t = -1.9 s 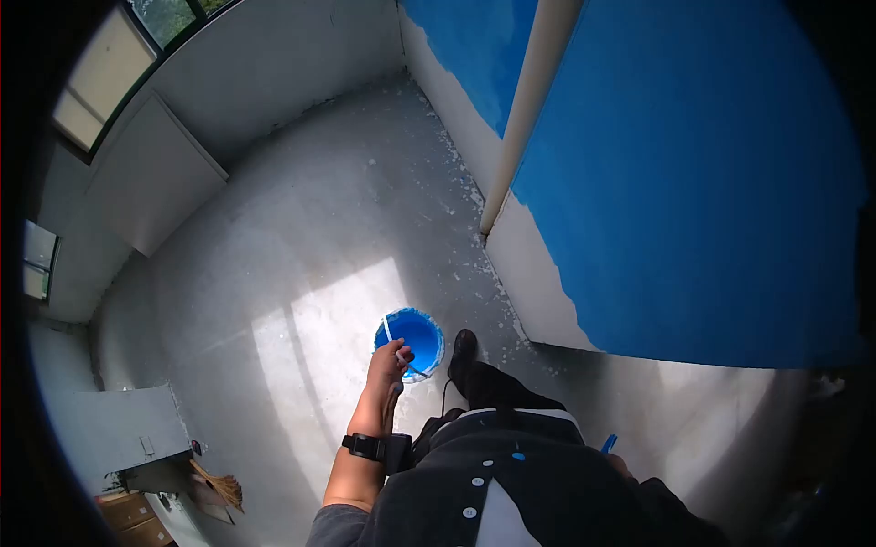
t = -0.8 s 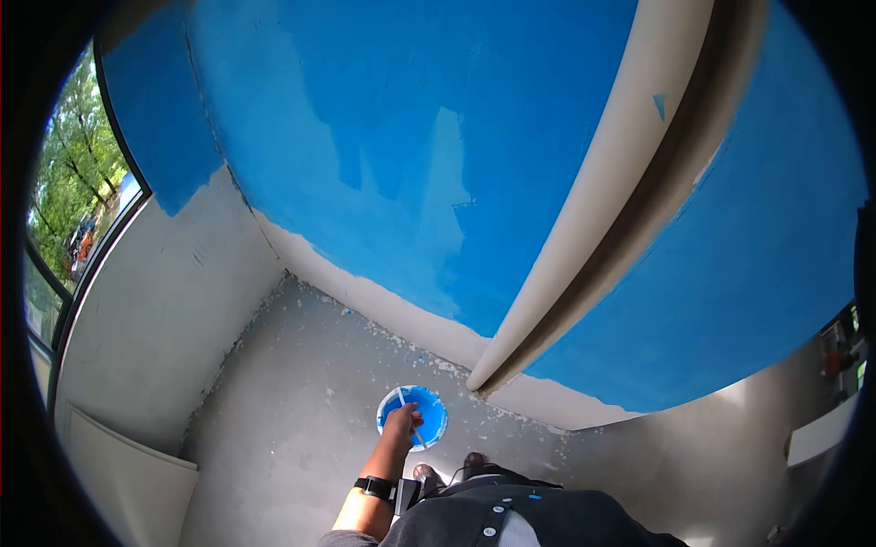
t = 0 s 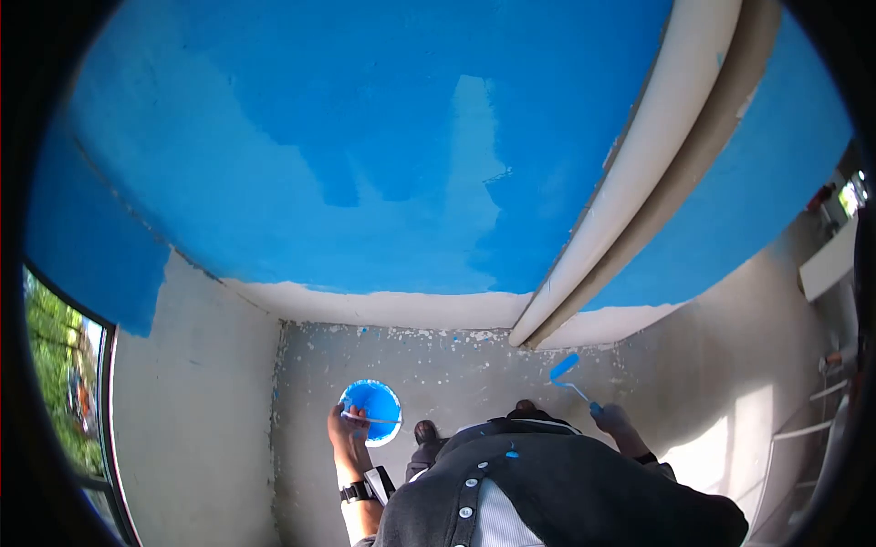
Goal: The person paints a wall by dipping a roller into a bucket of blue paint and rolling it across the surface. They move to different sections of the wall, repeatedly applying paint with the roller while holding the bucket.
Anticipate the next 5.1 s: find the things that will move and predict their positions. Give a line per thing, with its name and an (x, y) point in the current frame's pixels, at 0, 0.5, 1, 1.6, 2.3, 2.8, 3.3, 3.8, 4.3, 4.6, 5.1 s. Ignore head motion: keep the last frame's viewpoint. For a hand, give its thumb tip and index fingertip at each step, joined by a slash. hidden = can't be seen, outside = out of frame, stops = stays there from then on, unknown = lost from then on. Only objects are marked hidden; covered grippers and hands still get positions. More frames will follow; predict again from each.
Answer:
white bucket of blue paint: (370, 412) (323, 411) (319, 413) (326, 389) (354, 384) (366, 363) (376, 373) (375, 369) (355, 320) (345, 305) (339, 315)
small blue paint roller: (572, 387) (488, 166) (486, 194) (491, 258) (496, 293) (423, 382) (393, 384) (414, 386) (417, 305) (454, 173) (548, 134)
left hand: (337, 404)/(344, 406) (297, 399)/(308, 402) (287, 399)/(300, 401) (301, 374)/(311, 381) (325, 366)/(335, 369) (334, 348)/(355, 357) (346, 354)/(369, 364) (336, 338)/(365, 355) (303, 271)/(346, 295) (300, 261)/(336, 288) (299, 272)/(331, 296)
right hand: (592, 410)/(600, 416) (505, 257)/(515, 261) (483, 266)/(492, 280) (494, 316)/(501, 326) (501, 340)/(505, 349) (482, 409)/(486, 399) (423, 394)/(423, 394) (463, 415)/(461, 402) (464, 384)/(468, 363) (457, 273)/(477, 258) (539, 218)/(549, 215)

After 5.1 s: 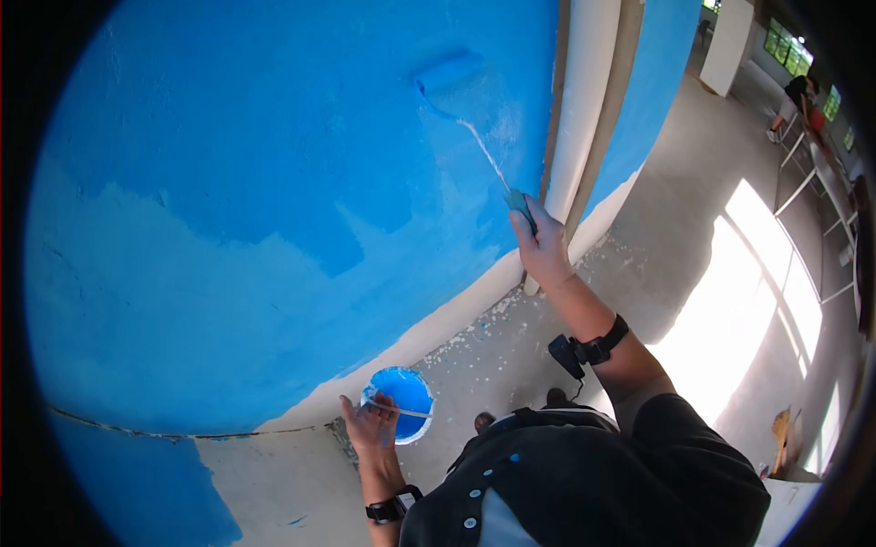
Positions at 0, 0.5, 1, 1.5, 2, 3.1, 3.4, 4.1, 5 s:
small blue paint roller: (474, 133) (495, 114) (476, 80) (483, 131) (462, 111) (496, 171) (470, 249) (502, 209) (507, 222)
left hand: (336, 399)/(377, 396) (333, 414)/(367, 406) (338, 412)/(369, 407) (340, 417)/(369, 408) (341, 421)/(369, 412) (344, 428)/(372, 421) (342, 426)/(369, 420) (347, 420)/(373, 416) (345, 413)/(373, 409)
right hand: (516, 213)/(519, 203) (537, 187)/(543, 187) (510, 158)/(525, 165) (513, 200)/(528, 206) (493, 183)/(509, 188) (495, 223)/(500, 232) (486, 290)/(491, 301) (500, 237)/(494, 254) (508, 239)/(503, 254)

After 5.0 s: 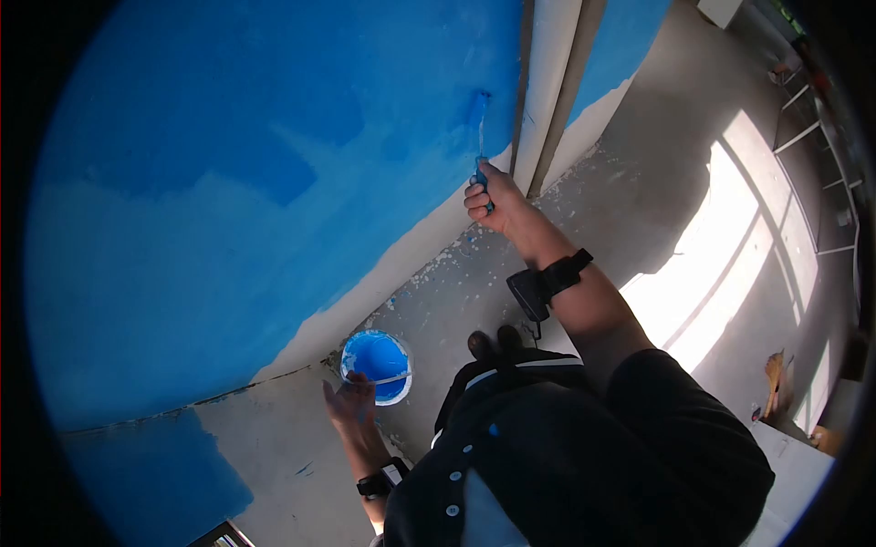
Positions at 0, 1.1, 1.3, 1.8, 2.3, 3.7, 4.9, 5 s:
white bucket of blue paint: (375, 368) (373, 357) (370, 358) (365, 353) (370, 346) (366, 353) stops
small blue paint roller: (480, 141) (397, 362) (396, 367) (410, 349) (409, 248) (457, 191) (418, 187) (401, 190)
left hand: (321, 382)/(349, 374) (333, 349)/(367, 353) (330, 346)/(363, 349) (301, 342)/(343, 348) (296, 347)/(340, 354) (299, 360)/(338, 364) stops
right hand: (483, 162)/(478, 181) (430, 369)/(432, 369) (443, 382)/(446, 379) (474, 387)/(473, 371) (424, 288)/(412, 297) (477, 215)/(463, 227) (428, 232)/(414, 252) (417, 231)/(405, 254)

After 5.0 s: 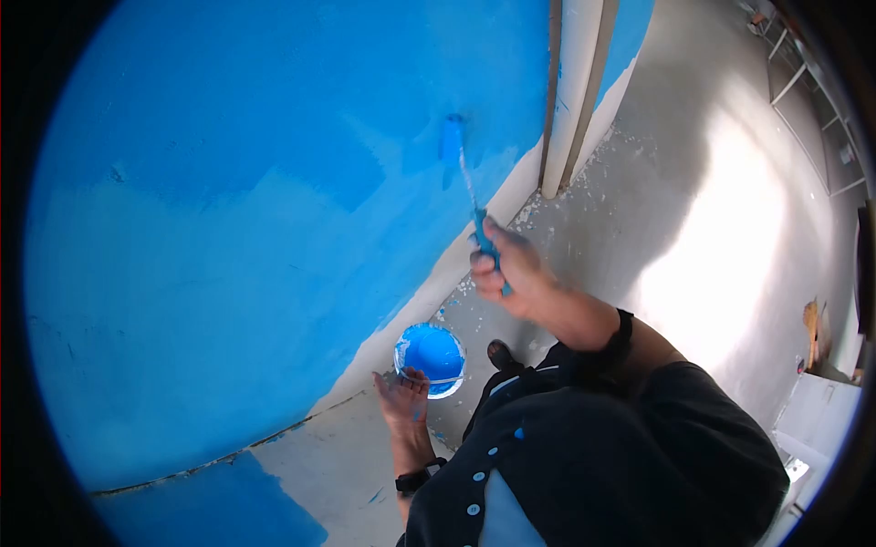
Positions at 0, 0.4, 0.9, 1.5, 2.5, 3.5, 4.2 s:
white bucket of blue paint: (430, 361) (427, 363) (425, 364) (422, 366) (419, 367) (416, 378) (410, 402)
small blue paint roller: (468, 183) (448, 187) (446, 197) (436, 198) (406, 158) (464, 229) (441, 387)
left hand: (370, 374)/(408, 371) (372, 375)/(408, 369) (374, 375)/(407, 368) (372, 376)/(404, 369) (376, 377)/(405, 367) (368, 394)/(395, 375) (365, 409)/(395, 392)
right hand: (490, 222)/(481, 247) (473, 234)/(470, 259) (471, 245)/(470, 270) (478, 270)/(482, 284) (462, 240)/(478, 228) (532, 246)/(544, 237) (476, 370)/(476, 354)

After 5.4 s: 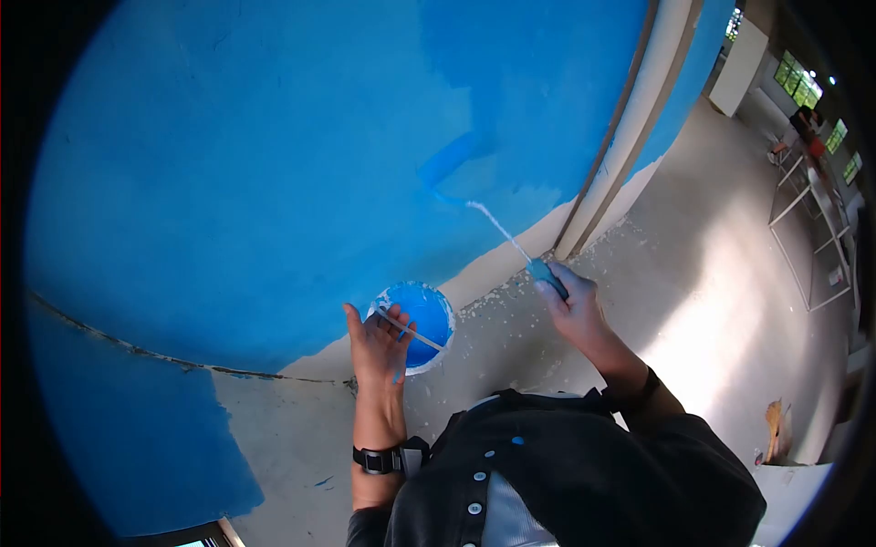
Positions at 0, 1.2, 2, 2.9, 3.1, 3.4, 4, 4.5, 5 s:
white bucket of blue paint: (411, 327) (403, 350) (404, 354) (402, 352) (403, 351) (402, 354) (401, 351) (401, 348) (411, 348)
small blue paint roller: (483, 212) (530, 148) (508, 201) (487, 223) (525, 200) (486, 222) (507, 216) (488, 218) (471, 223)
left hand: (344, 306)/(391, 309) (338, 339)/(378, 346) (333, 347)/(374, 354) (331, 345)/(372, 354) (331, 346)/(373, 355) (333, 346)/(373, 356) (336, 341)/(373, 352) (334, 313)/(373, 334) (352, 316)/(388, 331)
right hand: (537, 288)/(541, 274) (555, 205)/(557, 209) (532, 243)/(535, 252) (499, 264)/(500, 275) (525, 237)/(519, 253) (489, 252)/(481, 273) (510, 243)/(498, 261) (502, 247)/(496, 275) (494, 257)/(491, 290)

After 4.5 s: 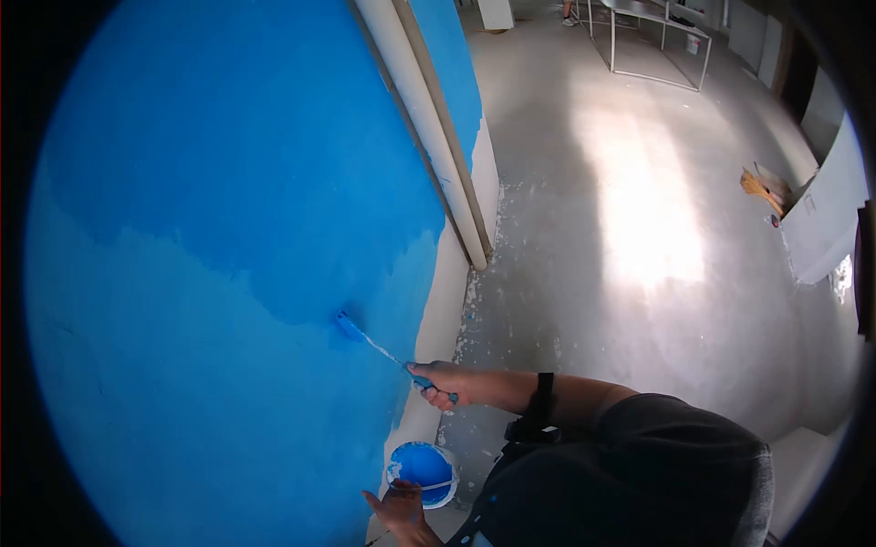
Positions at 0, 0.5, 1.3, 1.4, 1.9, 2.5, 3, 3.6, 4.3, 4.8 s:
white bucket of blue paint: (422, 475) (428, 470) (420, 476) (416, 476) (414, 476) (395, 480) (396, 481) (398, 482) (396, 494) (398, 494)
small blue paint roller: (382, 351) (374, 371) (369, 366) (328, 329) (387, 367) (430, 438) (414, 469) (431, 465) (250, 369) (302, 322)
left hand: (357, 494)/(395, 483) (370, 485)/(401, 474) (367, 483)/(396, 478) (367, 484)/(393, 478) (357, 486)/(388, 476) (355, 498)/(383, 484) (356, 498)/(387, 483) (353, 499)/(387, 484) (344, 519)/(377, 499) (345, 512)/(375, 493)
right hand: (411, 360)/(426, 383) (411, 377)/(431, 400) (416, 381)/(434, 378) (385, 359)/(405, 356) (438, 377)/(452, 372) (482, 411)/(477, 399) (436, 447)/(440, 446) (469, 445)/(463, 436) (366, 387)/(337, 351) (384, 363)/(367, 332)

